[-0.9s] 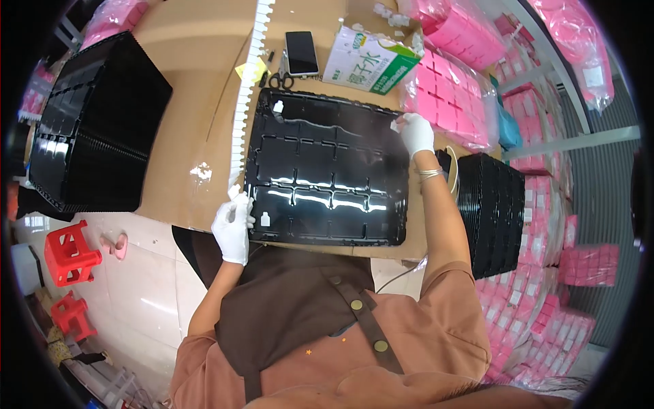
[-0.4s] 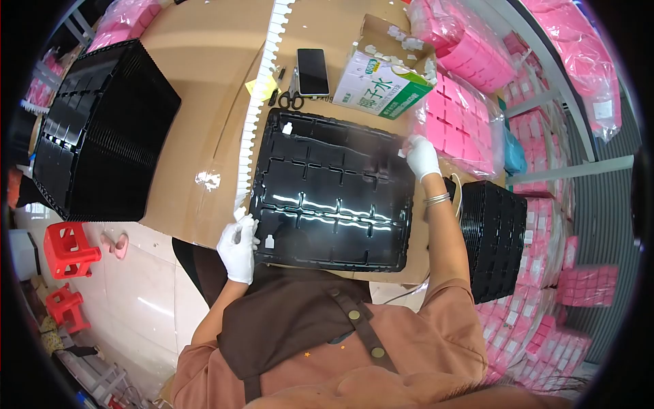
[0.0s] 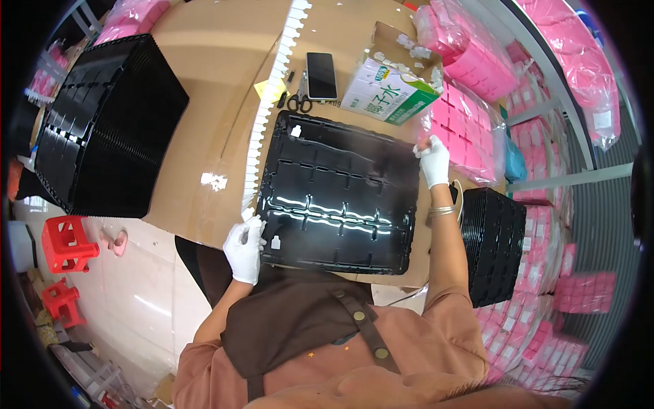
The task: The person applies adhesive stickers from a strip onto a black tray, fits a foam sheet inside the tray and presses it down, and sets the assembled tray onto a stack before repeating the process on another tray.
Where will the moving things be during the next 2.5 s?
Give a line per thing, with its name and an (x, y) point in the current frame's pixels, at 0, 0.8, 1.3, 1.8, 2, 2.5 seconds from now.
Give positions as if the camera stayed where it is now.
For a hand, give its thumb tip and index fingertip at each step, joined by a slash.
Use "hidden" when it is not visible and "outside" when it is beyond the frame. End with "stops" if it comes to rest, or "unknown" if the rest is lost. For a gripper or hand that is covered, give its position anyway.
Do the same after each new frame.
long white sticker strip: (267, 100) (253, 94) (216, 135) stops
small white sticker backing: (276, 242) (276, 242) (276, 242) (276, 243) (287, 214) hidden
left hand: (257, 225)/(258, 219) (220, 219)/(224, 219) (212, 208)/(208, 197) (211, 208)/(212, 200) stops
right hand: (420, 146)/(418, 148) (299, 125)/(301, 125) (287, 231)/(280, 231) (285, 240)/(279, 239) (300, 205)/(298, 209) (454, 65)/(456, 61)

